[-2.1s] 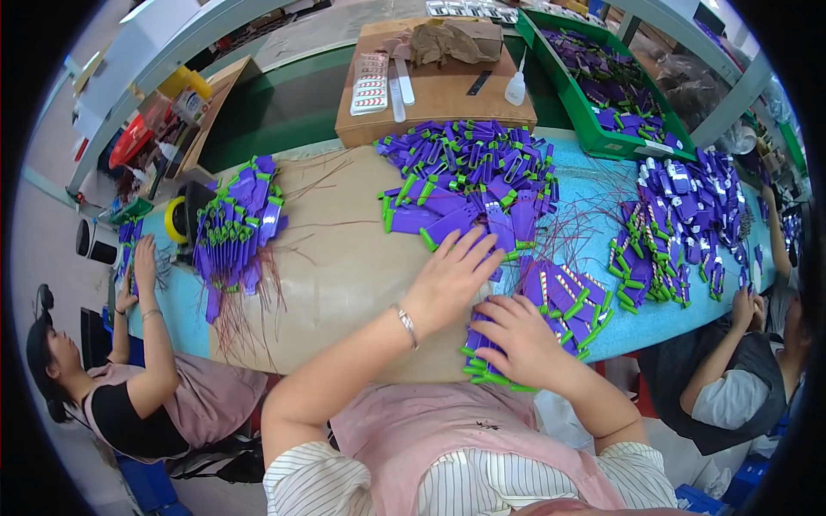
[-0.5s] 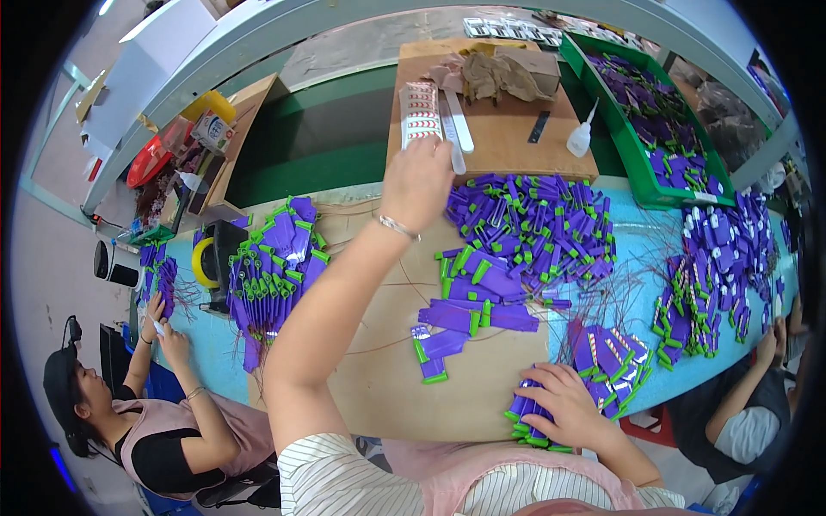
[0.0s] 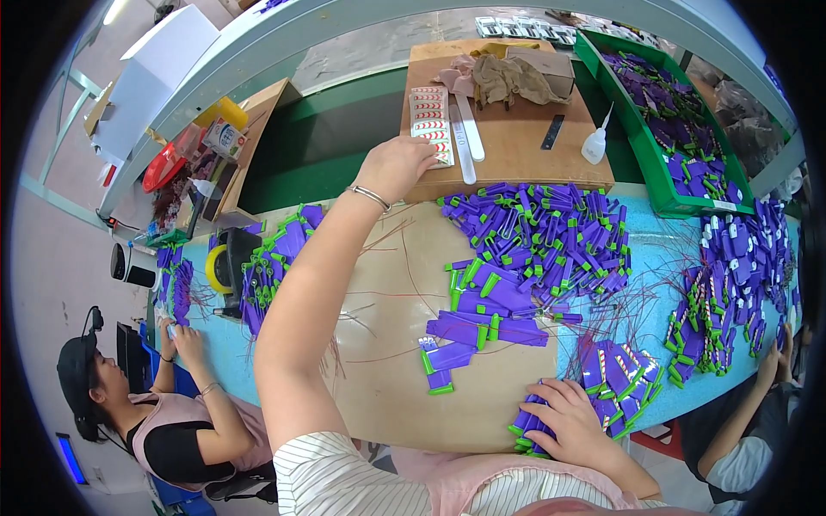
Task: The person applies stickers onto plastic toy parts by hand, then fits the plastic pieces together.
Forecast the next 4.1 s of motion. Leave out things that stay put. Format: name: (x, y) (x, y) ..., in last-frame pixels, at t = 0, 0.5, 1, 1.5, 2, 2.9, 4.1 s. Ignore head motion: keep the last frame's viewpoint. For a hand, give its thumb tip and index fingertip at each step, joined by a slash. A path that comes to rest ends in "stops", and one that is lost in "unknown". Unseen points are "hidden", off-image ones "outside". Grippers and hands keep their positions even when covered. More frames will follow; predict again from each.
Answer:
red-and-white chevron sticker sheet: (430, 126) (558, 342) (521, 464) (502, 473) (514, 473) (531, 491) (518, 496)
purple toy wing with green tip: (449, 357) (449, 357) (449, 357) (449, 357) (449, 357) (515, 447) (517, 453)
red-and-white chevron sticker: hidden hidden hidden (491, 457) (502, 497) (481, 435) (486, 456)
left hand: (433, 161)/(431, 154) (481, 399)/(503, 393) (497, 458)/(507, 455) (495, 465)/(495, 458) (487, 500)/(503, 511) (475, 431)/(475, 423) (506, 455)/(507, 428)
right hand: (529, 437)/(528, 409) (554, 431)/(548, 397) (523, 452)/(523, 444) (513, 464)/(512, 457) (525, 451)/(525, 449) (534, 442)/(527, 455) (517, 465)/(508, 456)

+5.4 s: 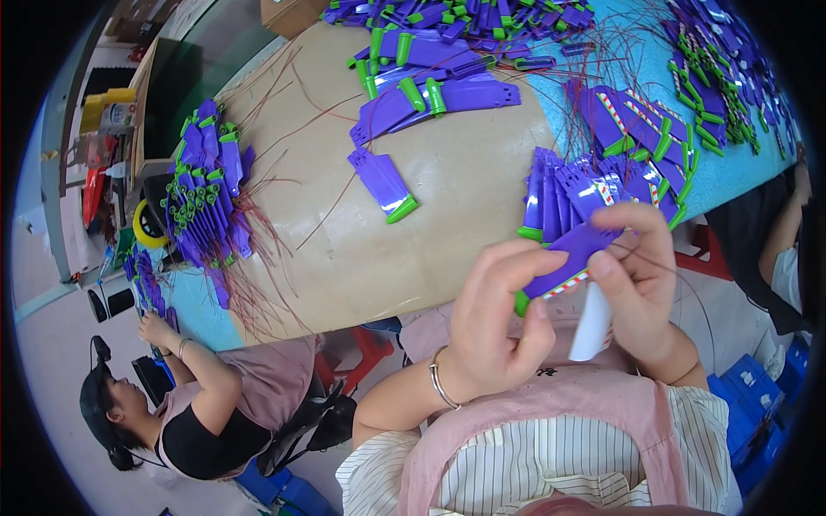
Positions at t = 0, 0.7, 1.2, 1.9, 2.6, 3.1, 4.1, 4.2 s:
red-and-white chevron sticker sheet: (591, 324) (536, 297) (540, 295) (594, 359) (603, 336) (602, 337) (598, 352) (596, 353)
purple toy wing with green tip: (563, 263) (496, 192) stops
purple toy wing with green tip: (383, 184) (383, 184) (383, 184) (370, 187) (548, 273) stops
red-and-white chevron sticker: (565, 284) (513, 198) stops
red-and-white chevron sticker: hidden (520, 286) (534, 279) (353, 161) (525, 273) (523, 273) (556, 298) (558, 299)
left hand: (543, 298)/(542, 251) (493, 283)/(477, 254) (521, 284)/(516, 275) (368, 210)/(345, 170) (509, 264)/(500, 244) (508, 275)/(493, 246) (536, 299)/(532, 262) (533, 300)/(533, 263)
right hand: (598, 257)/(598, 201) (553, 289)/(545, 276) (548, 283)/(543, 286) (548, 309)/(533, 316) (557, 255)/(546, 272) (554, 259)/(543, 271) (572, 293)/(576, 265) (570, 296)/(577, 268)

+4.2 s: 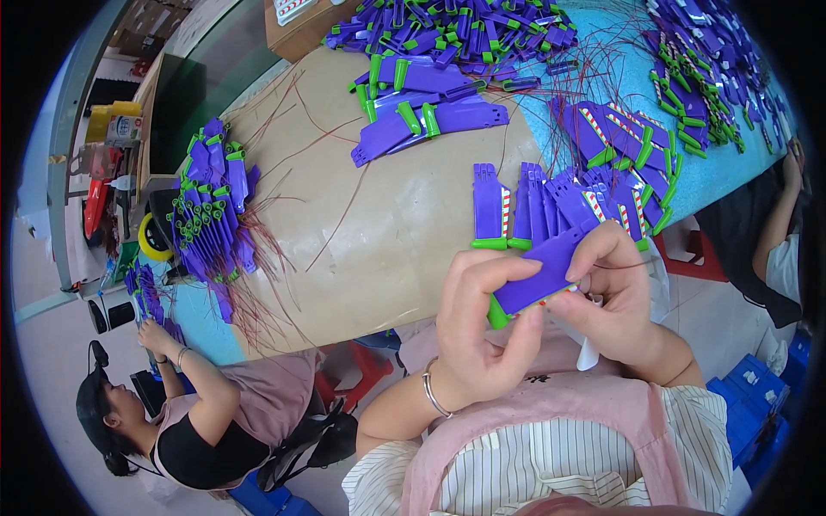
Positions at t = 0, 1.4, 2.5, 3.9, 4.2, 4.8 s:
red-and-white chevron sticker sheet: (589, 350) (541, 288) (598, 315) (593, 332) (598, 334) (601, 320)
purple toy wing with green tip: (537, 276) (496, 207) stops
purple toy wing with green tip: (386, 135) (386, 135) (534, 270) (552, 266) (528, 277) (545, 258)
red-and-white chevron sticker: (549, 299) (512, 215) stops
red-and-white chevron sticker: hidden (520, 266) (494, 232) (529, 263) (560, 266) (556, 280)
left hand: (526, 303)/(524, 268) (519, 270)/(517, 256) (484, 272)/(488, 244) (507, 290)/(505, 265) (512, 294)/(499, 271) (523, 312)/(514, 259)
right hand: (561, 297)/(566, 271) (544, 266)/(534, 262) (551, 238)/(546, 268) (575, 273)/(554, 262) (571, 283)/(554, 258) (578, 249)/(568, 180)

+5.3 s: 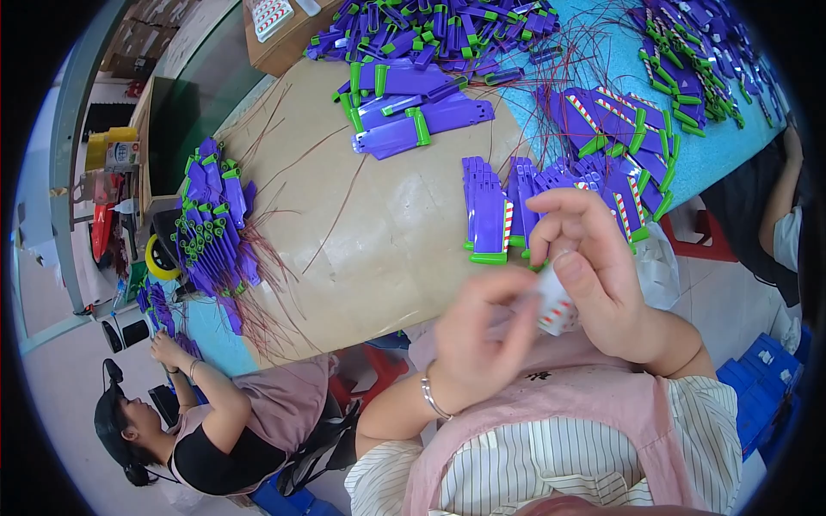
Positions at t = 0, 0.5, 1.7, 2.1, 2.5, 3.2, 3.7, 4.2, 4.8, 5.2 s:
red-and-white chevron sticker sheet: (555, 302) (538, 294) (603, 322) (593, 325) (590, 330) (575, 342) (591, 328) (581, 320) (598, 302) (544, 281)
purple toy wing with green tip: (391, 135) (391, 135) (542, 265) (537, 262) (539, 264) (539, 265) (519, 272) (538, 251) (506, 200) (506, 200)
red-and-white chevron sticker: hidden (517, 277) (494, 248) (513, 264) (515, 266) (494, 286) (516, 282) (540, 278) (522, 205) (522, 205)
left hand: (529, 304)/(521, 279) (522, 283)/(517, 266) (512, 301)/(525, 271) (496, 271)/(495, 253) (503, 273)/(496, 256) (515, 268)/(501, 217) (503, 284)/(486, 265) (520, 296)/(520, 258) (524, 286)/(513, 239) (506, 274)/(501, 249)
right hand: (545, 263)/(545, 198) (535, 274)/(532, 264) (543, 243)/(537, 269) (543, 251)/(551, 264) (539, 258)/(548, 268) (540, 290)/(520, 269) (561, 272)/(542, 247) (568, 270)/(562, 255) (571, 238)/(573, 178) (544, 275)/(547, 268)

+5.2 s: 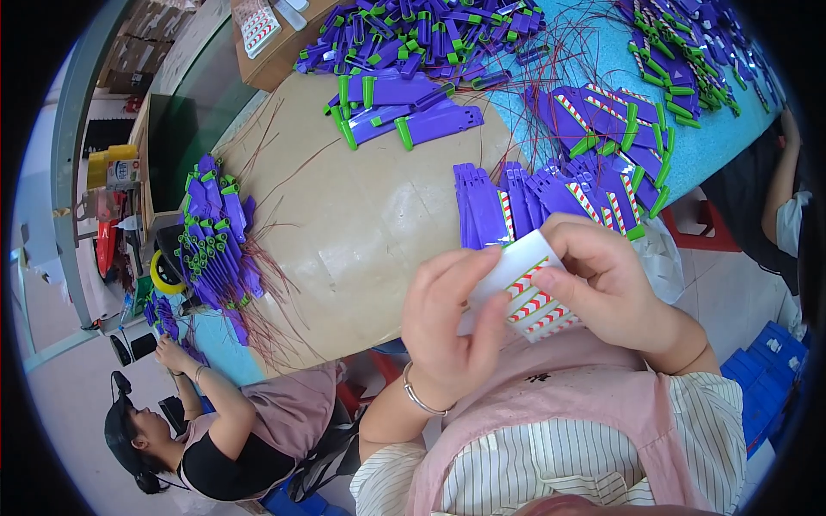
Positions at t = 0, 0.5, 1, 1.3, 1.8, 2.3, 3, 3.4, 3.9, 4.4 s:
red-and-white chevron sticker sheet: (533, 288) (547, 287) (635, 267) (625, 283) (602, 321) (601, 327) (601, 328) (582, 349) (599, 337) (581, 323)
purple toy wing with green tip: (441, 124) (441, 124) (444, 121) (444, 152) (539, 257) (541, 271) (543, 273) (545, 273) (515, 282) (537, 256)
red-and-white chevron sticker: (527, 279) (538, 247) (407, 80) (430, 120) (487, 237) (517, 275) (519, 276) (499, 296) (520, 290) (541, 284)
left hand: (495, 283)/(488, 259) (517, 265)/(513, 248) (429, 143)/(410, 80) (435, 174)/(413, 117) (479, 257)/(468, 234) (499, 279)/(495, 260) (506, 281)/(495, 263) (524, 282)/(509, 236) (505, 296)/(493, 274) (522, 300)/(518, 260)
right hand: (534, 282)/(537, 275) (548, 257)/(546, 256) (609, 212)/(598, 225) (586, 201)/(560, 226) (551, 243)/(545, 269) (547, 248)/(573, 284) (548, 251)/(569, 284) (547, 299)/(528, 295) (562, 279)/(543, 258) (569, 273)/(564, 256)

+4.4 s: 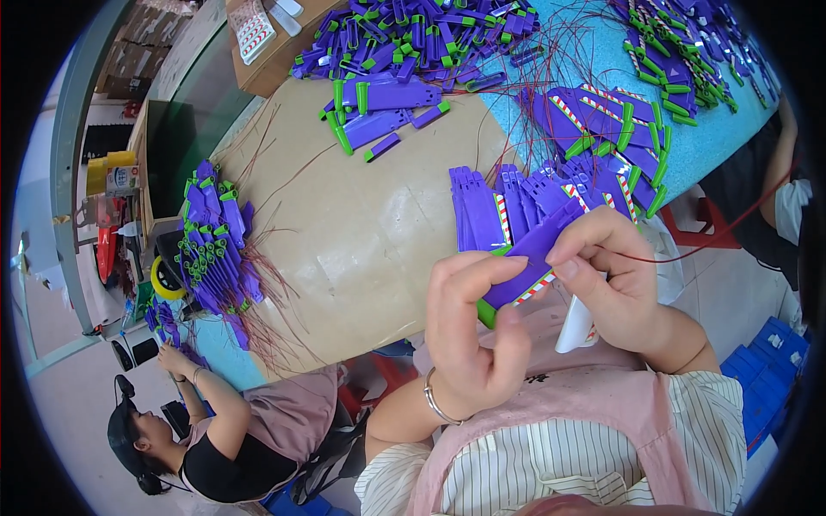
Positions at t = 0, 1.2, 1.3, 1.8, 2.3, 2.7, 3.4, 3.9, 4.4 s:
red-and-white chevron sticker sheet: (577, 325) (551, 312) (555, 311) (556, 268) (614, 264) (610, 289) (590, 330) (594, 336) (580, 348)
purple toy wing with green tip: (532, 259) (490, 217) stops
purple toy wing with green tip: hidden hidden hidden hidden (393, 106) (382, 122) (521, 268) (529, 277) (533, 277)
red-and-white chevron sticker: (536, 288) (509, 222) stops
red-and-white chevron sticker: hidden (520, 283) (525, 280) (579, 308) (362, 80) (345, 101) (476, 252) (507, 282) (495, 286)
left hand: (519, 302)/(513, 263) (522, 298)/(518, 277) (527, 294)/(521, 278) (507, 297)/(537, 273) (372, 129)/(371, 77) (364, 145)/(352, 102) (463, 269)/(458, 251) (490, 290)/(486, 270) (496, 283)/(483, 243)
right hand: (564, 276)/(559, 259) (537, 283)/(543, 279) (540, 275)/(539, 271) (557, 220)/(547, 226) (565, 205)/(547, 225) (556, 220)/(540, 244) (542, 253)/(532, 284) (541, 261)/(555, 293) (538, 287)/(552, 309)

